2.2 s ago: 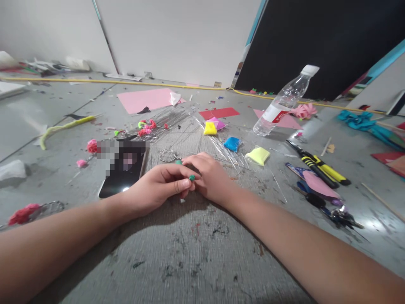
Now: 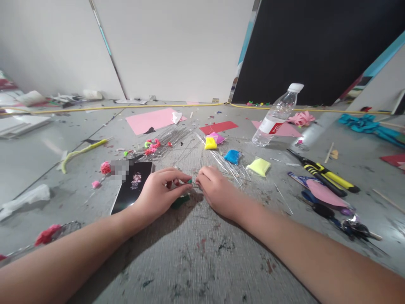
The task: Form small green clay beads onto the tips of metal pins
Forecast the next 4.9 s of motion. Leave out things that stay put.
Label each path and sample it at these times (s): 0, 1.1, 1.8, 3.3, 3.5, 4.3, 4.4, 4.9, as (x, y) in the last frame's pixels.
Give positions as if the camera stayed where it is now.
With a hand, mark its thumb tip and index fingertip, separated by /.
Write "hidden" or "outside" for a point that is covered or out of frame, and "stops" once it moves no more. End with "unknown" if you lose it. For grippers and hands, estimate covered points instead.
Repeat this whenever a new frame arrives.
right hand: (199, 182)/(196, 190) (194, 181)/(198, 178) (191, 191)/(191, 194) (189, 188)/(193, 189) (189, 188)/(193, 188) (190, 191)/(188, 190) stops

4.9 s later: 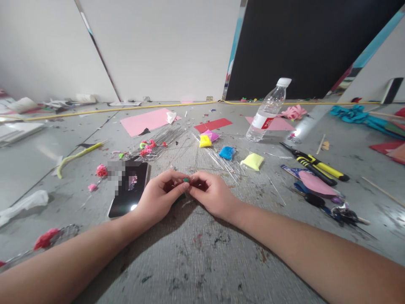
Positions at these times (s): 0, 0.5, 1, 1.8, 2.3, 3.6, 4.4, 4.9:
right hand: (184, 188)/(186, 190) (188, 185)/(188, 184) (187, 183)/(189, 183) (187, 184)/(192, 180) (189, 184)/(195, 178) (189, 188)/(192, 187) (187, 183)/(195, 182) (187, 187)/(193, 185)

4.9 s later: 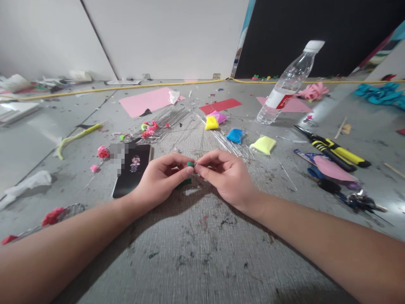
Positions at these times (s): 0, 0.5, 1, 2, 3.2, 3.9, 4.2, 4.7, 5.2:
small green clay bead: (190, 164) (190, 164) (192, 166) (197, 170) (197, 168) stops
metal pin with chain and key ring: (196, 170) (195, 171) (197, 174) (201, 178) (198, 176) stops
left hand: (193, 170)/(194, 166) (193, 171)/(192, 168) (193, 172)/(193, 173) (194, 175)/(196, 177) (193, 171)/(196, 172) (193, 171)/(192, 172) (194, 171)/(196, 171) (192, 172)/(192, 175) (193, 171)/(196, 172)

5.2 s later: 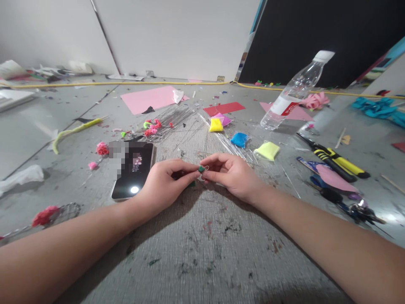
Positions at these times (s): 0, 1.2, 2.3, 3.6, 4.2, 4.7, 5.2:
right hand: (198, 176)/(201, 166) (195, 176)/(200, 174) (199, 176)/(198, 171) (203, 169)/(205, 175) (202, 170)/(202, 174) (202, 169)/(204, 176) (200, 172)/(203, 181)

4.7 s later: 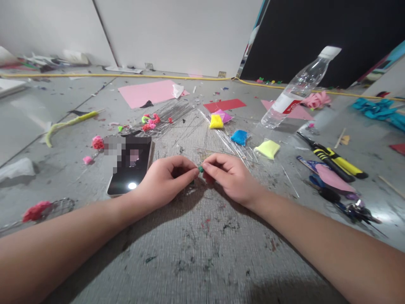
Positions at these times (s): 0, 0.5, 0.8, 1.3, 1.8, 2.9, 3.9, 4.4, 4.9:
small green clay bead: (201, 169) (200, 171) (200, 171) (199, 170) (201, 168) (213, 156) stops
dark green clay lump: hidden hidden hidden hidden (175, 178) (181, 182) (186, 181) (184, 184) (183, 183)
left hand: (199, 172)/(197, 177) (198, 172)/(199, 178) (197, 173)/(197, 179) (198, 175)/(195, 175) (196, 175)/(194, 175) (189, 177)/(196, 175) (196, 176)/(198, 182) (195, 180)/(195, 186) (194, 179)/(196, 184)
right hand: (201, 166)/(203, 173) (199, 169)/(202, 178) (203, 174)/(200, 164) (199, 175)/(199, 172) (202, 171)/(199, 165) (214, 152)/(219, 161) (202, 178)/(197, 177) (200, 179)/(201, 184) (198, 182)/(203, 184)

